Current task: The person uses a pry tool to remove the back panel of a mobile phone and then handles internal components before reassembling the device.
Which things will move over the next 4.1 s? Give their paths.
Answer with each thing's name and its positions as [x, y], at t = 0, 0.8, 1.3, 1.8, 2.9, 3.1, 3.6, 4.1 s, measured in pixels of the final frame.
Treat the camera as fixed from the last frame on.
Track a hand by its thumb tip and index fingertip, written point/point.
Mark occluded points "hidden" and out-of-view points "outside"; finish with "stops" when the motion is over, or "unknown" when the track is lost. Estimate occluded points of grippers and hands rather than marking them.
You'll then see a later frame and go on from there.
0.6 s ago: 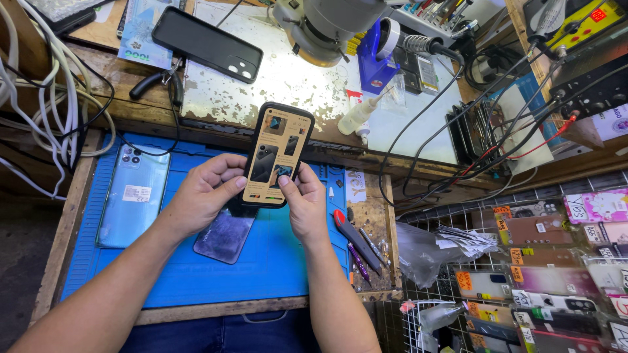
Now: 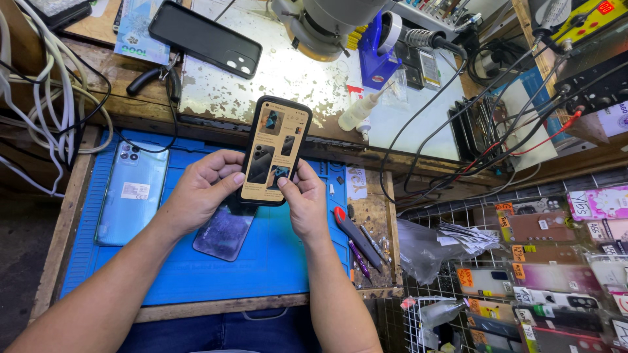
smartphone with lit screen in black-edged case: [276, 150] [275, 152] [275, 151] [274, 152] [297, 97] [291, 93] stops
glossy dark phone with black back: [226, 227] [226, 227] [226, 227] [226, 227] [242, 208] [243, 202] [261, 189] [257, 196]
right hand: [280, 180]/[278, 158] [290, 171]/[278, 159] [291, 169]/[278, 158] [291, 169]/[276, 159] [310, 112]/[311, 105] [308, 115]/[315, 108] [278, 186]/[284, 160] [278, 186]/[293, 156]

